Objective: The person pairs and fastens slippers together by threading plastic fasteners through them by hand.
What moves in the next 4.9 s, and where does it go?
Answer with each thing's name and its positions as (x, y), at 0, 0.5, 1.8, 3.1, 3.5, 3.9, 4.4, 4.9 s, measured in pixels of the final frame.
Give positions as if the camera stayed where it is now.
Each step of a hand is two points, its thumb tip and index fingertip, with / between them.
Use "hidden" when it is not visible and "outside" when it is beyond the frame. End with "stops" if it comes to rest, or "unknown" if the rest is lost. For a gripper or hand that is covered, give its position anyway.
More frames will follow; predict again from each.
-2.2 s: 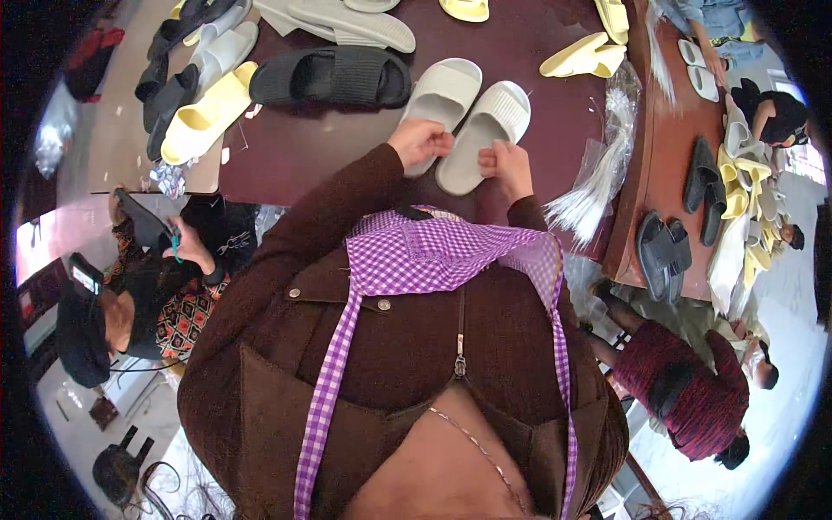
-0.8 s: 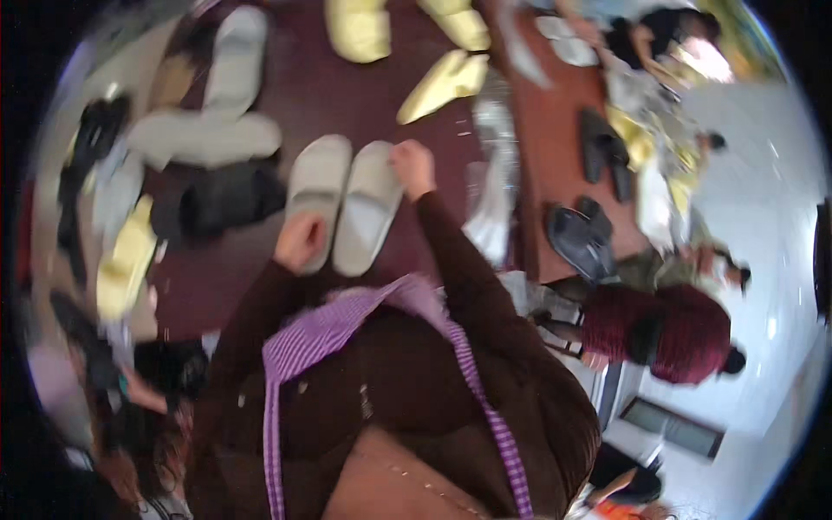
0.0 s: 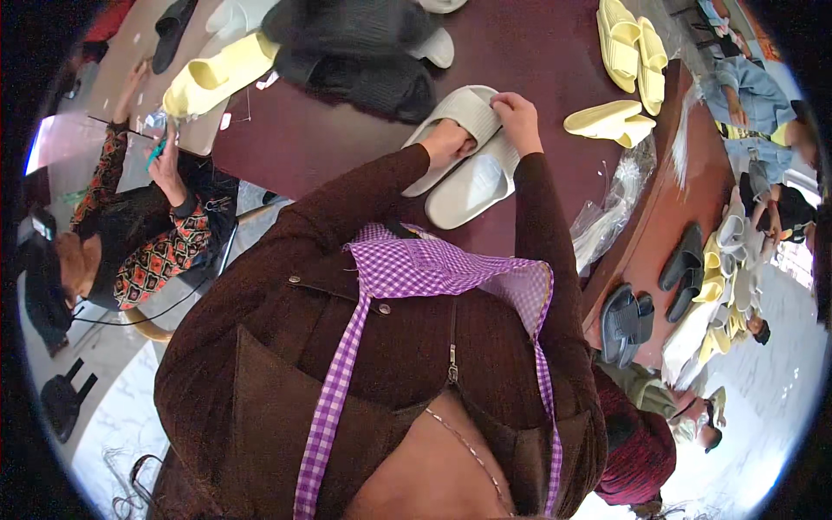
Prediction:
light gray slipper: (451, 134) (449, 140) (422, 165) (410, 172) (411, 176) (397, 178) (375, 181) (352, 196)
light gray slipper: (476, 181) (476, 181) (462, 192) (457, 196) (457, 196) (455, 200) (461, 197) (457, 193)
thin clear plastic fastener: (491, 103) (423, 81) (482, 213) (463, 166) (464, 168) (413, 206) hidden (158, 460)
left hand: (476, 130)/(475, 137) (483, 137)/(479, 144) (484, 129)/(487, 130) (476, 123)/(481, 122) (476, 123)/(481, 124) (472, 131)/(474, 136) (477, 135)/(479, 139) (412, 117)/(421, 77)
right hand: (496, 102)/(495, 98) (475, 94)/(473, 93) (515, 120)/(510, 110) (488, 137)/(487, 130) (489, 136)/(488, 130) (492, 140)/(491, 135) (489, 139)/(486, 135) (501, 147)/(502, 136)

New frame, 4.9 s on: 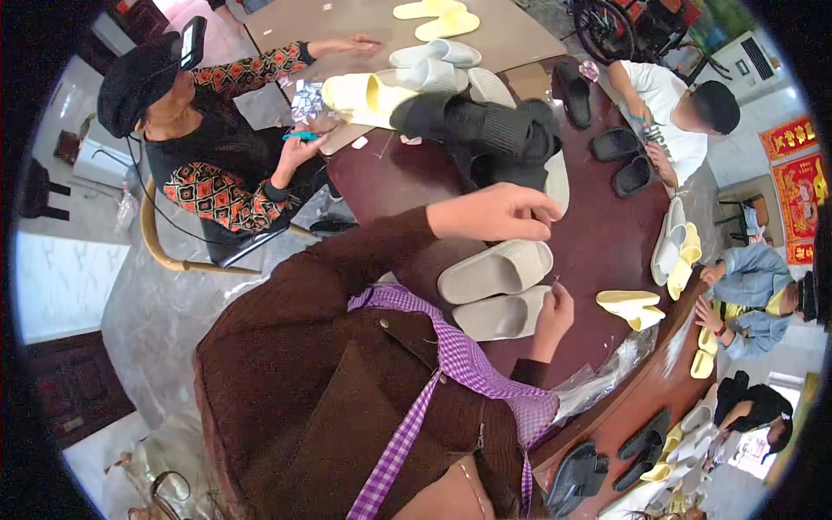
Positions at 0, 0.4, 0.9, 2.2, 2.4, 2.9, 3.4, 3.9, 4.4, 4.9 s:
light gray slipper: (497, 270) (497, 270) (491, 275) (646, 421) stops
light gray slipper: (502, 315) (506, 311) (502, 324) (642, 454) stops
black ribbed slipper: (439, 118) hidden hidden (453, 119) (454, 118) (493, 232) (492, 308) (503, 295) (487, 265) (529, 293)
black ribbed slipper: (494, 131) hidden hidden (486, 139) (482, 136) (548, 216) (532, 340) (526, 343) (560, 394) (540, 325)
thin clear plastic fastener: (555, 278) (576, 232) hidden hidden hidden hidden hidden hidden hidden hidden
left hand: (542, 240)/(554, 218) (483, 242)/(594, 49) outside (434, 98)/(420, 80) (435, 100)/(421, 84) (525, 192)/(563, 185) (477, 267)/(491, 243) (496, 264)/(505, 256) (491, 207)/(500, 190) (551, 274)/(565, 261)
right hand: (551, 294)/(556, 287) (504, 309)/(510, 300) (506, 298)/(515, 302) (632, 394)/(640, 391) (551, 330)/(553, 326) (564, 286)/(573, 275) (556, 370)/(549, 355) (542, 380)/(536, 371) (584, 420)/(581, 411) (576, 367)/(578, 366)

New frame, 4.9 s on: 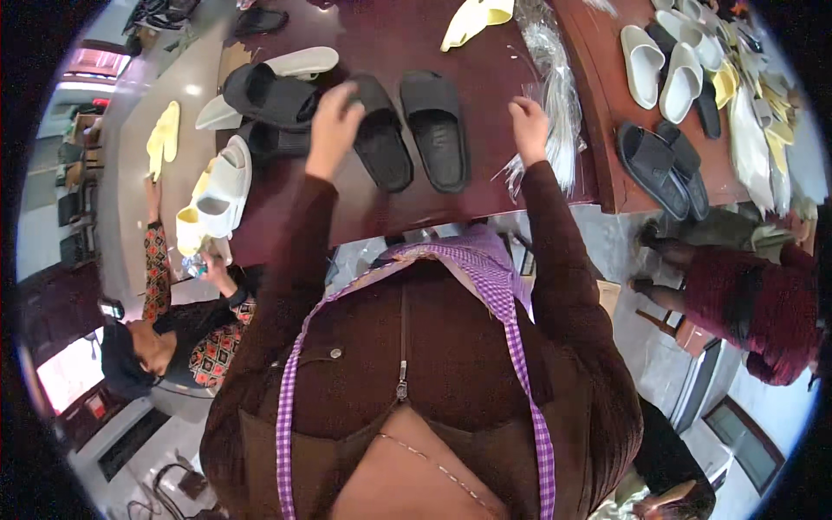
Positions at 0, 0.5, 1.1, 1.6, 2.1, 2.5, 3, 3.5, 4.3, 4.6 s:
thin clear plastic fastener: hidden (550, 90) (534, 72) (535, 69) (525, 76) (514, 82) (481, 114) (472, 110) (424, 177) (433, 195)
left hand: (359, 106)/(354, 87) (332, 236)/(331, 227) (346, 197)/(347, 188) (359, 196)/(359, 186) (359, 195)/(360, 185) (378, 168)/(381, 161) (472, 120)/(472, 115) (417, 90)/(420, 92) (391, 167)/(395, 168) (393, 181)/(397, 184)
right hand: (514, 104)/(517, 100) (547, 105)/(549, 108) (541, 90)/(548, 91) (549, 85)/(552, 87) (550, 89)/(551, 93) (529, 108)/(526, 109) (482, 123)/(481, 118) (525, 137)/(533, 120) (458, 130)/(447, 135) (458, 169)/(452, 176)

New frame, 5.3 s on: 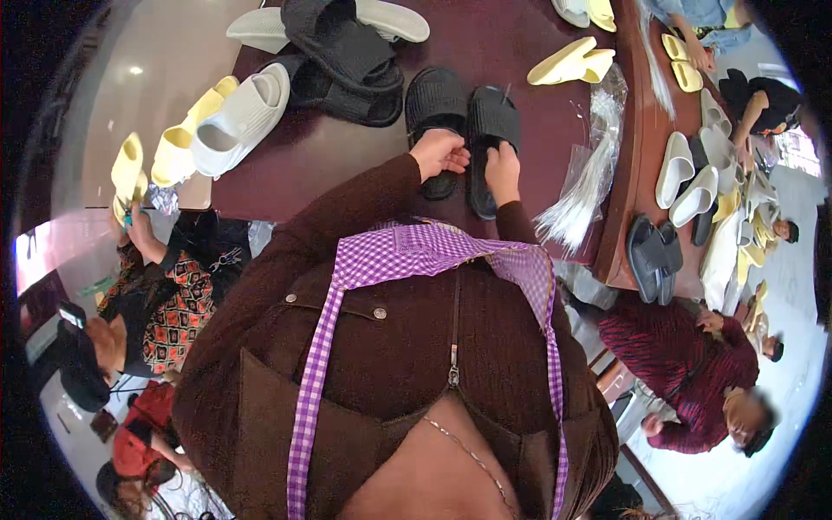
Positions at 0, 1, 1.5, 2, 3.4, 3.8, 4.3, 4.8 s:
black ribbed slipper: (435, 126) (436, 124) (436, 124) (436, 121) (434, 166) stops
black ribbed slipper: (493, 143) (494, 152) (493, 152) (491, 152) (478, 174) (485, 177) (488, 180) (490, 183)
thin clear plastic fastener: (482, 153) (501, 109) (504, 106) (495, 97) (462, 95) (474, 107) (477, 117) (476, 123)
left hand: (461, 141)/(464, 144) (467, 155)/(469, 159) (460, 169)/(457, 174) (451, 128)/(450, 134) (455, 93)/(459, 93) (462, 99)/(468, 101) (470, 117)/(473, 122) (472, 125)/(472, 128)
right hand: (491, 146)/(495, 146) (512, 101)/(518, 103) (515, 96)/(519, 96) (505, 88)/(508, 87) (463, 108)/(461, 107) (487, 115)/(485, 111) (484, 122)/(487, 118) (482, 130)/(485, 125)

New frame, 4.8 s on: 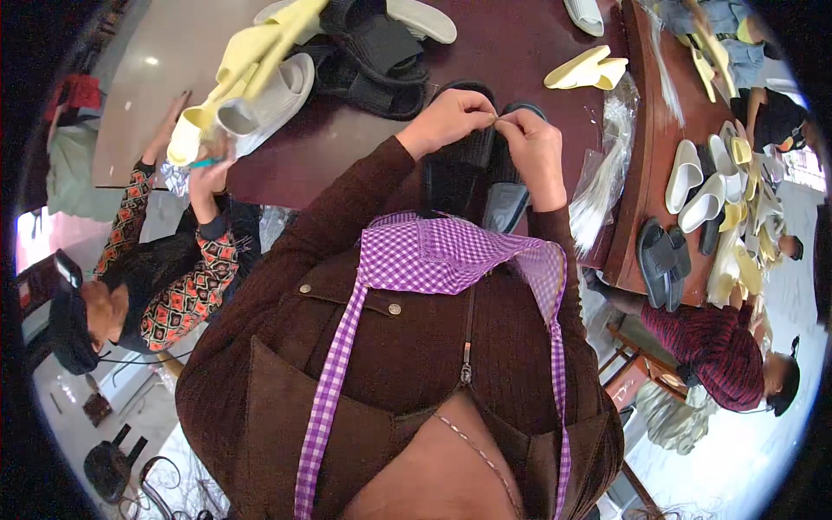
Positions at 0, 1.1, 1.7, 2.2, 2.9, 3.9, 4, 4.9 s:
black ribbed slipper: (458, 162) (452, 152) (469, 150) (690, 146) (687, 110) stops
black ribbed slipper: (507, 179) (509, 161) (522, 153) (721, 161) (699, 99) stops
light gray ribbed slipper: (282, 94) (282, 94) (302, 73) (410, 62) (462, 73) (459, 135) stops
light gray ribbed slipper: (247, 126) (247, 126) (263, 114) (442, 134) (490, 138) (491, 170) stops
thin clear plastic fastener: hidden hidden hidden hidden hidden (602, 146) (599, 146) (548, 151)
left hand: (494, 118)/(494, 122) (401, 117)/(403, 117) (289, 110)/(300, 106) (410, 116)/(411, 105) (460, 111)/(462, 100) (431, 154)/(427, 123) (429, 159)/(426, 129) (507, 169)/(507, 159)
right hand: (504, 123)/(506, 119) (496, 172)/(500, 170) (502, 143)/(516, 157) (700, 118)/(700, 117) (518, 176)/(512, 167) (600, 150)/(603, 147) (598, 152)/(601, 151) (564, 166)/(564, 165)

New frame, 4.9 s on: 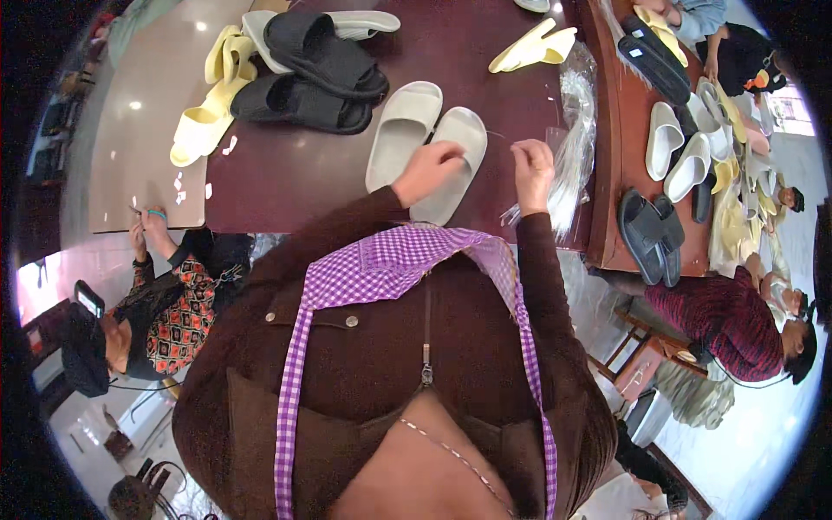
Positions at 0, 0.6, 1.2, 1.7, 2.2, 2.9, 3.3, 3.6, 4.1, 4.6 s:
light gray ribbed slipper: (402, 135) (402, 135) (402, 135) (402, 135) (402, 135) (427, 150) (442, 156) stops
light gray ribbed slipper: (451, 162) (451, 162) (451, 162) (451, 162) (451, 162) (467, 178) (493, 172) (493, 172) (492, 176) (488, 181)
thin clear plastic fastener: (501, 136) (491, 166) (441, 188) (423, 217) (426, 228) (469, 195) (525, 150) (524, 140) (516, 125) (441, 99)
left hand: (458, 162)/(458, 152) (453, 135)/(456, 135) (383, 171)/(387, 173) (399, 209)/(401, 216) (407, 214)/(405, 224) (426, 154)/(424, 163) (446, 163)/(446, 173) (447, 160)/(452, 164) (456, 152)/(460, 159) (459, 150)/(461, 157)
right hand: (520, 148)/(520, 147) (523, 179)/(527, 172) (464, 190)/(458, 190) (442, 198)/(438, 208) (445, 221)/(444, 229) (479, 180)/(474, 192) (539, 148)/(541, 149) (531, 153)/(533, 151) (519, 125)/(525, 131) (449, 105)/(453, 104)

